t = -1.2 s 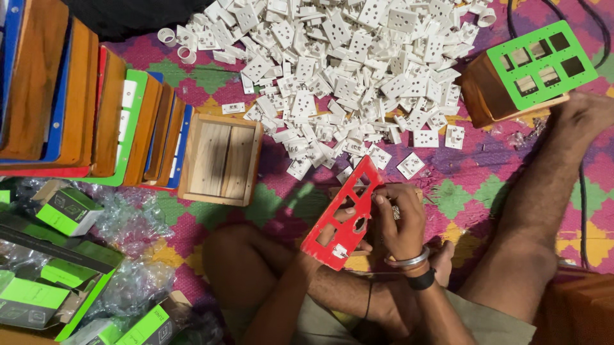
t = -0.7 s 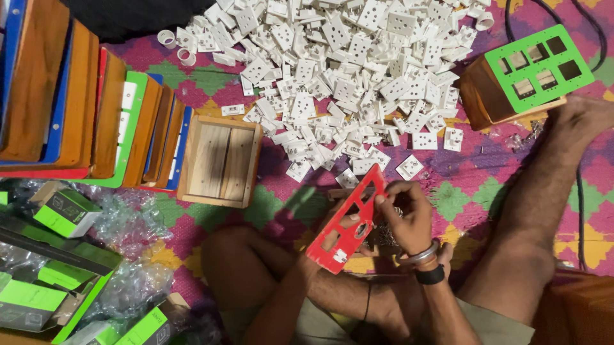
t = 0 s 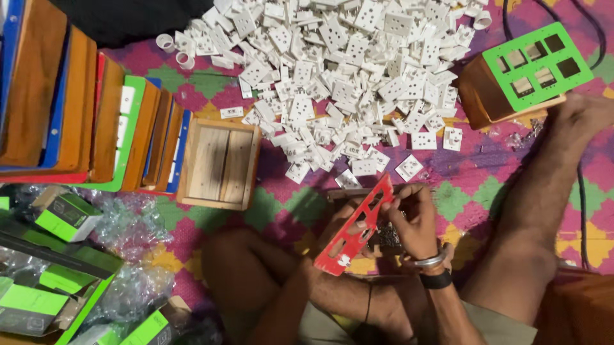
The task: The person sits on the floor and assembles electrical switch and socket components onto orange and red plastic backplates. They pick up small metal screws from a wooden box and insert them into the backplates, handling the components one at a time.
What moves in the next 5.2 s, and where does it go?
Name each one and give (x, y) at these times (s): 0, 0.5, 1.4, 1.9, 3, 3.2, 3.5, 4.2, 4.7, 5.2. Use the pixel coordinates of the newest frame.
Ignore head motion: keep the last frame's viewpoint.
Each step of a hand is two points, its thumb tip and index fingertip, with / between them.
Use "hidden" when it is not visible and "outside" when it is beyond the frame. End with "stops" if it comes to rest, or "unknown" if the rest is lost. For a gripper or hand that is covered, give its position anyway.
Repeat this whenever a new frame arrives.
red plastic backplate: (355, 225) (374, 231) (333, 181) (346, 174) (338, 171) (348, 176) (349, 178) (359, 183) stops
white five-pin socket: (409, 168) (409, 168) (408, 169) (423, 170) (326, 201) (335, 205) (335, 206) (344, 210) stops
left hand: (363, 222)/(370, 201) (373, 237)/(365, 186) (277, 170)/(304, 160) (298, 171)/(311, 152) (287, 173)/(310, 156) (298, 173)/(312, 157) (300, 175)/(312, 158) (311, 180)/(324, 165) (309, 183)/(322, 168) (314, 181)/(326, 164)
right hand: (388, 206)/(401, 198) (413, 226)/(407, 225) (397, 153)/(412, 150) (424, 181)/(423, 163) (393, 221)/(400, 217) (389, 233)/(388, 222) (398, 227)/(398, 216) (359, 226)/(355, 219) (356, 222)/(372, 233) (391, 240)/(393, 234)

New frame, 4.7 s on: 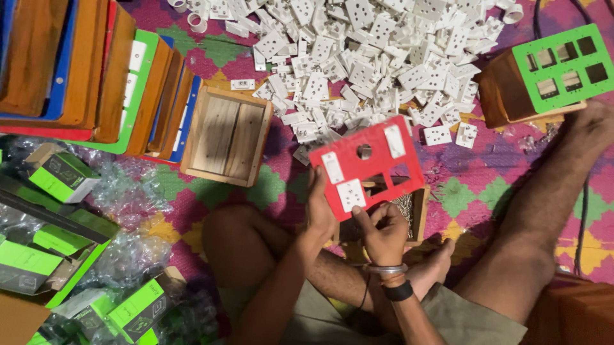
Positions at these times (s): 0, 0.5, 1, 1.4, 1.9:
red plastic backplate: (366, 168) (369, 172) (381, 181) (388, 181) (382, 175)
left hand: (317, 165)/(331, 151) (323, 164)/(335, 148) (338, 168)/(352, 158) (349, 175)/(363, 167) (329, 164)/(344, 150)
right hand: (359, 209)/(374, 222) (391, 230)/(393, 224) (375, 207)/(371, 200) (366, 201)/(366, 201) (409, 200)/(407, 198)

